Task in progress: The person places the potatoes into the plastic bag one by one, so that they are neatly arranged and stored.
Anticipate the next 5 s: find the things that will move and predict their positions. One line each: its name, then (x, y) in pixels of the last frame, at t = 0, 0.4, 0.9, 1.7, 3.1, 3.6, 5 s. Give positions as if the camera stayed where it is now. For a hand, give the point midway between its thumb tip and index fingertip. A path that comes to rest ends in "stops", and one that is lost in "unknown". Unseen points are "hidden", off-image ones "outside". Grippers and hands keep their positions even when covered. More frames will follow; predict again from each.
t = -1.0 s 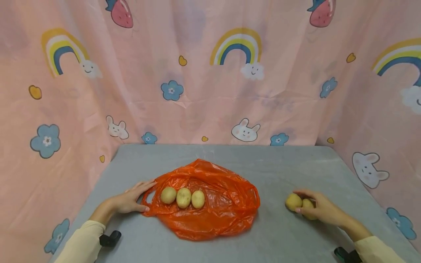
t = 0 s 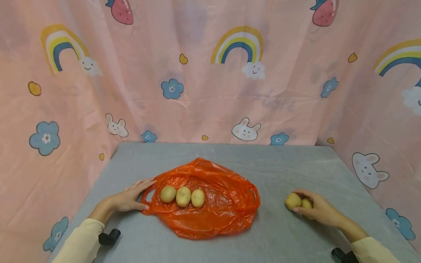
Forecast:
round yellow potato: (293, 202) (293, 201) (293, 201) (293, 198) (273, 181) (259, 180) (216, 197)
right hand: (296, 199) (295, 199) (295, 199) (295, 195) (275, 180) (260, 179) (218, 196)

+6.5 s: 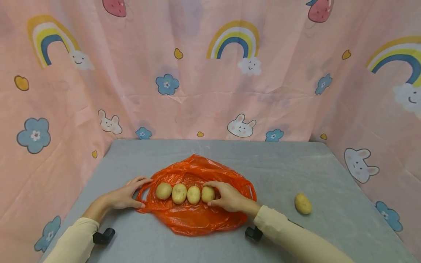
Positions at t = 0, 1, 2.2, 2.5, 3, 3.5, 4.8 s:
right hand: (211, 194) (210, 193) (218, 188) (228, 185) (255, 181) (282, 181) (303, 201)

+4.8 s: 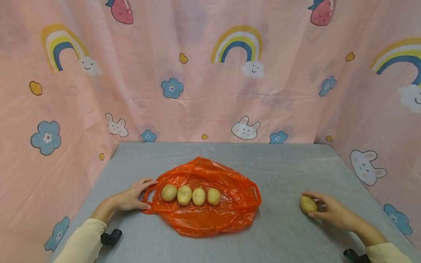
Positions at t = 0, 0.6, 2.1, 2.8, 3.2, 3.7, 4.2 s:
oval yellow potato: (308, 205) (308, 204) (271, 184) (253, 183) (244, 184) (236, 189) (230, 194)
right hand: (308, 203) (308, 202) (274, 182) (256, 181) (248, 183) (239, 188) (234, 194)

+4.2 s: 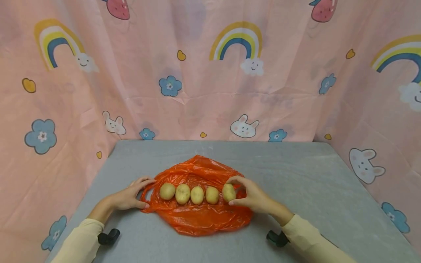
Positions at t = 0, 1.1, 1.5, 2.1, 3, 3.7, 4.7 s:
right hand: (232, 193) (228, 195) (228, 195) (227, 194) (227, 193) (231, 188) (240, 179)

